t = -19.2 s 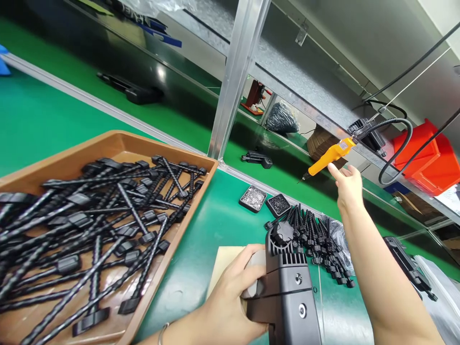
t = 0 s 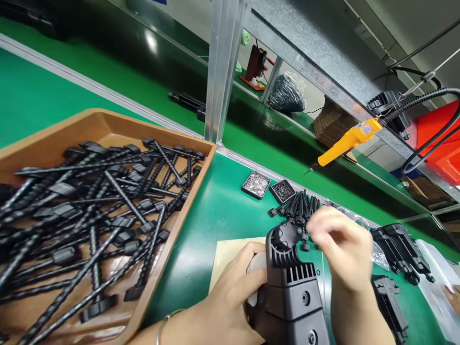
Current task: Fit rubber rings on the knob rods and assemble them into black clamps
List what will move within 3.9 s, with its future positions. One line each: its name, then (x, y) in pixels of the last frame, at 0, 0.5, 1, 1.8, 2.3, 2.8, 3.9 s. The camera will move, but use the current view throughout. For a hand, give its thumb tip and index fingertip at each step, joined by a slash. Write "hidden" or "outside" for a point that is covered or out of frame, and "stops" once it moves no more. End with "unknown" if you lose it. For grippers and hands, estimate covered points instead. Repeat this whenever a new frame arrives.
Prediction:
black plastic clamp with knob: (293, 290) (293, 296) (292, 296) (292, 297) (287, 274) hidden (297, 297)
left hand: (277, 309)/(292, 282) (275, 305)/(286, 288) (277, 305)/(289, 285) (279, 304)/(289, 285) (276, 303)/(285, 275) unknown
right hand: (302, 222)/(299, 232) (323, 295)/(310, 310) (309, 291)/(310, 306) unknown

